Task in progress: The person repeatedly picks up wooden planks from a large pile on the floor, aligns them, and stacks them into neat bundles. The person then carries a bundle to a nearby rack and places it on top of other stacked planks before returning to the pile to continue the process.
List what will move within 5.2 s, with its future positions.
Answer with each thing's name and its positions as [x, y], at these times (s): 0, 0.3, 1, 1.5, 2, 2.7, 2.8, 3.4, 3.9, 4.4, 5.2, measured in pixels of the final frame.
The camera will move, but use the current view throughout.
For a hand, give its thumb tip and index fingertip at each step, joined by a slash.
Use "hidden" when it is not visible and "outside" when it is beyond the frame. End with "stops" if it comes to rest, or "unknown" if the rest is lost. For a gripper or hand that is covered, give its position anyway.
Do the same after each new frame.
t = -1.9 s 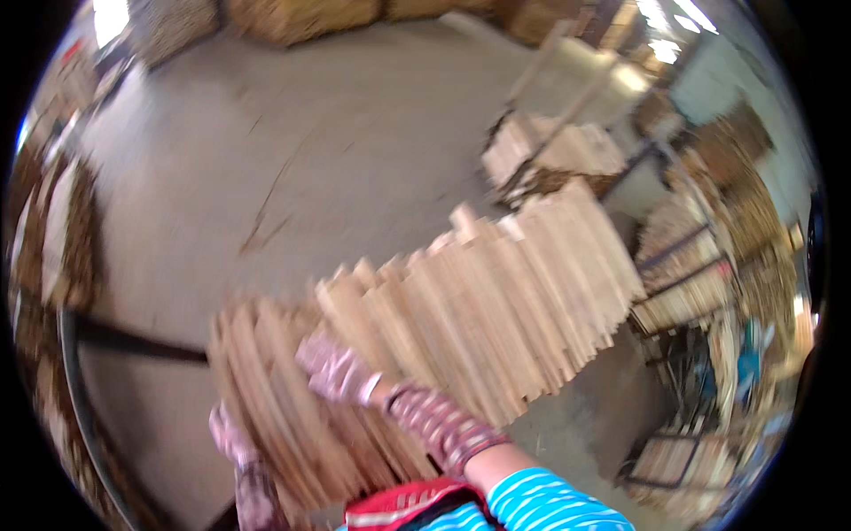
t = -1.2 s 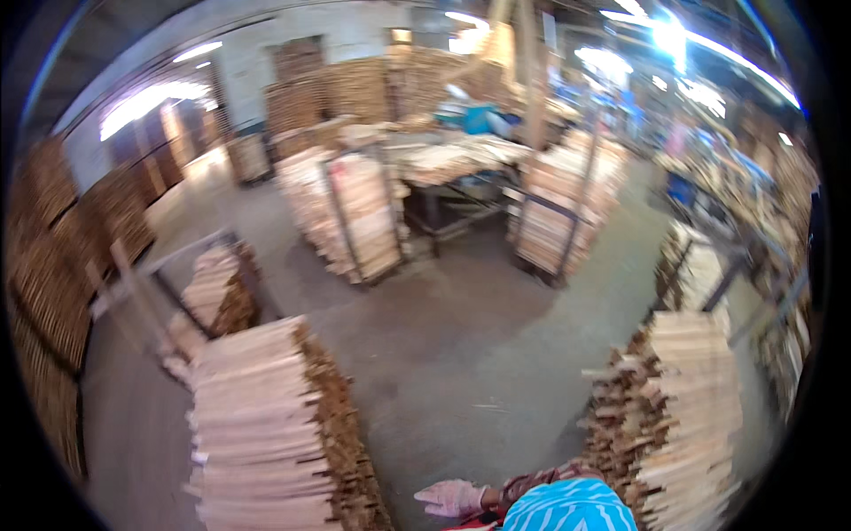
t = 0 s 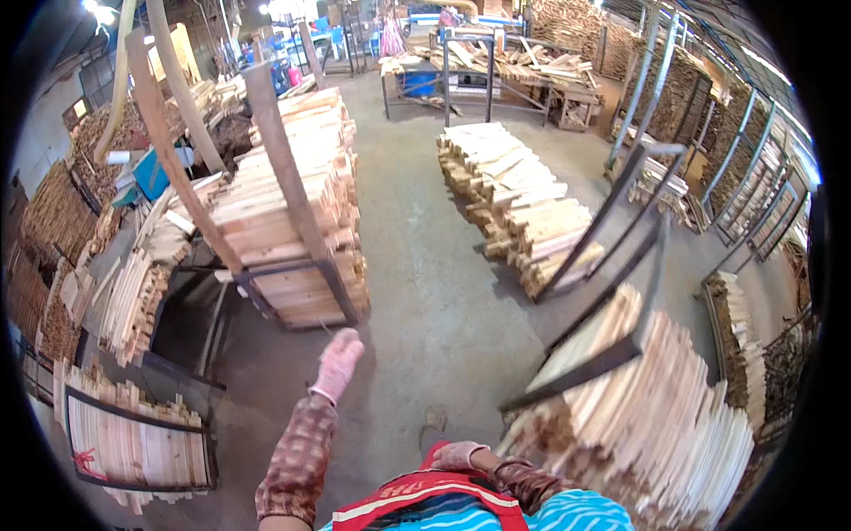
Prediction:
wide pale wooden plank: hidden hidden hidden hidden hidden [447, 55] [447, 55] [447, 55] [445, 53] [430, 54] [406, 62]
left hand: [357, 355]/[353, 343] [363, 360]/[361, 358] [401, 164]/[399, 169] [360, 183]/[360, 188] [375, 113]/[373, 117] [382, 111]/[379, 114] [386, 110]/[383, 113] [428, 70]/[426, 73] [438, 56]/[433, 60] [432, 54]/[434, 58] [412, 63]/[409, 65]
right hand: [433, 466]/[436, 460] [416, 350]/[419, 350] [468, 269]/[471, 278] [418, 138]/[420, 144] [409, 125]/[412, 132] [416, 79]/[417, 84] [420, 73]/[422, 78] [450, 66]/[454, 62] [449, 57]/[450, 57] [461, 61]/[463, 62] [459, 73]/[462, 67]

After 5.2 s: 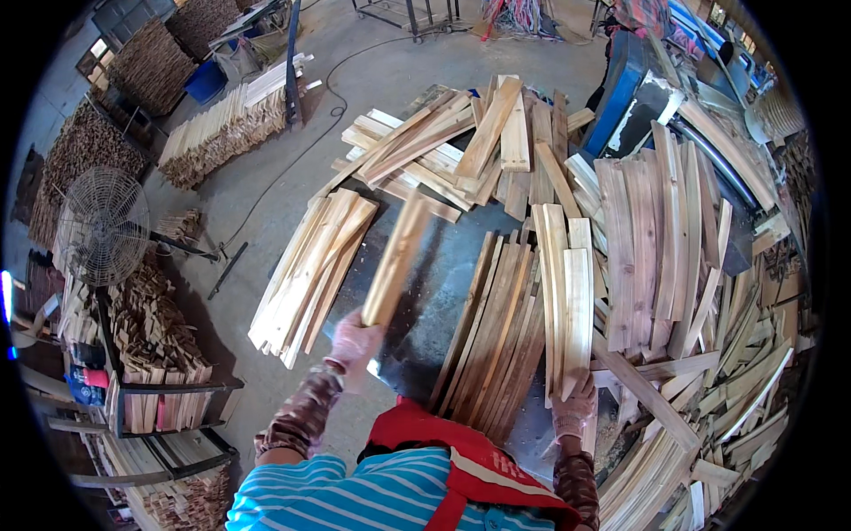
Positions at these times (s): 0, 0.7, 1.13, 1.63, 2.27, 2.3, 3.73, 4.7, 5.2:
wide pale wooden plank: [391, 272] [340, 285] stops
wooden plank with a dark knot: [319, 252] [319, 252] [322, 255] [297, 261] [289, 289] [293, 287] [521, 313] outside outside
left hand: [386, 329]/[380, 316] [307, 297]/[284, 286] [309, 301]/[283, 285] [294, 315]/[274, 310] [293, 358]/[274, 346] [296, 356]/[277, 343] [477, 381]/[494, 344] outside outside
right hand: [552, 397]/[587, 370] [556, 390]/[581, 359] [556, 394]/[581, 367] [498, 385]/[510, 355] [326, 299]/[368, 288] [329, 297]/[367, 287] [468, 392]/[537, 387] outside outside

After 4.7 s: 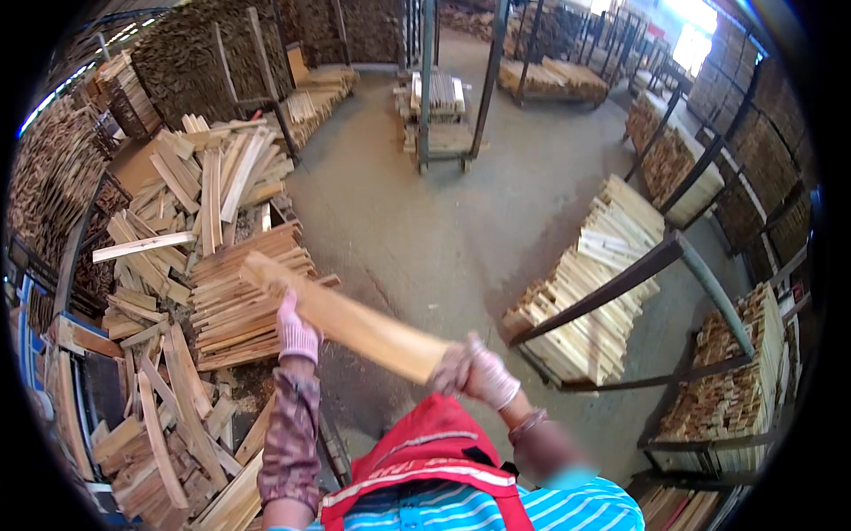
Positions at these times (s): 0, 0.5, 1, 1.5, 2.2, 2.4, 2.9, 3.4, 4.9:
wooden plank with a dark knot: [352, 323] [382, 224] [430, 193] [368, 205] [283, 486] outside [255, 522] outside outside
long light wooden plank: hidden hidden hidden hidden [242, 466] [242, 466] [242, 466] [246, 477] [276, 493]
narrow tan wooden planks: hidden hidden hidden hidden [226, 512] [226, 512] [226, 512] [226, 512] outside
left hand: [285, 292]/[295, 288] [330, 215]/[337, 217] [393, 197]/[400, 199] [367, 225]/[376, 229] [334, 516]/[331, 515] outside [257, 518]/[250, 519] outside outside/[277, 527]
right hand: [462, 341]/[432, 361] [492, 239]/[470, 243] [509, 205]/[503, 200] [437, 165]/[431, 171] [266, 400]/[260, 401] [284, 449]/[254, 433] [297, 509]/[283, 493] [279, 473]/[263, 459] [284, 503]/[281, 503]

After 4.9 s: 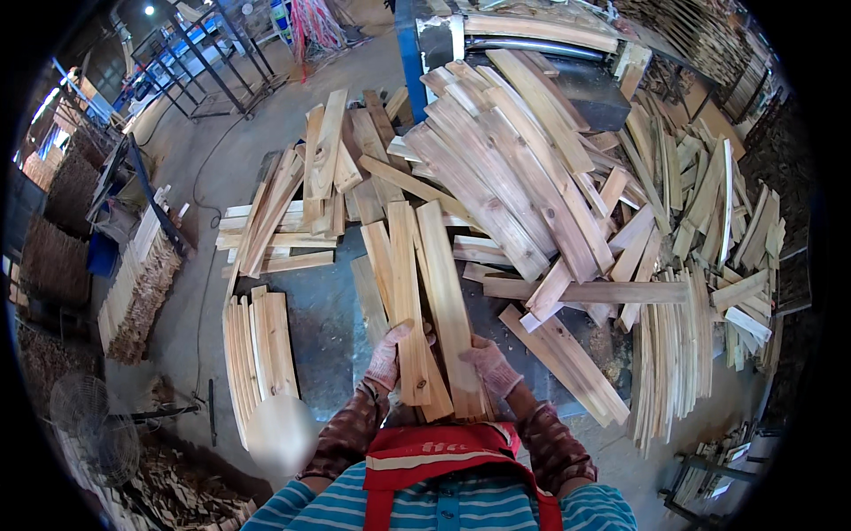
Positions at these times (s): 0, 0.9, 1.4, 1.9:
wooden plank with a dark knot: [407, 303] [314, 347] [326, 358] hidden
long light wooden plank: [449, 308] [447, 313] [437, 316] [311, 302]
narrow tan wooden planks: [386, 285] [318, 315] [325, 352] hidden
left hand: [407, 326]/[420, 323] [327, 365]/[318, 360] [340, 368]/[308, 349] [321, 322]/[323, 321]
right hand: [461, 354]/[454, 339] [449, 347]/[452, 341] [449, 353]/[442, 348] [526, 366]/[546, 350]

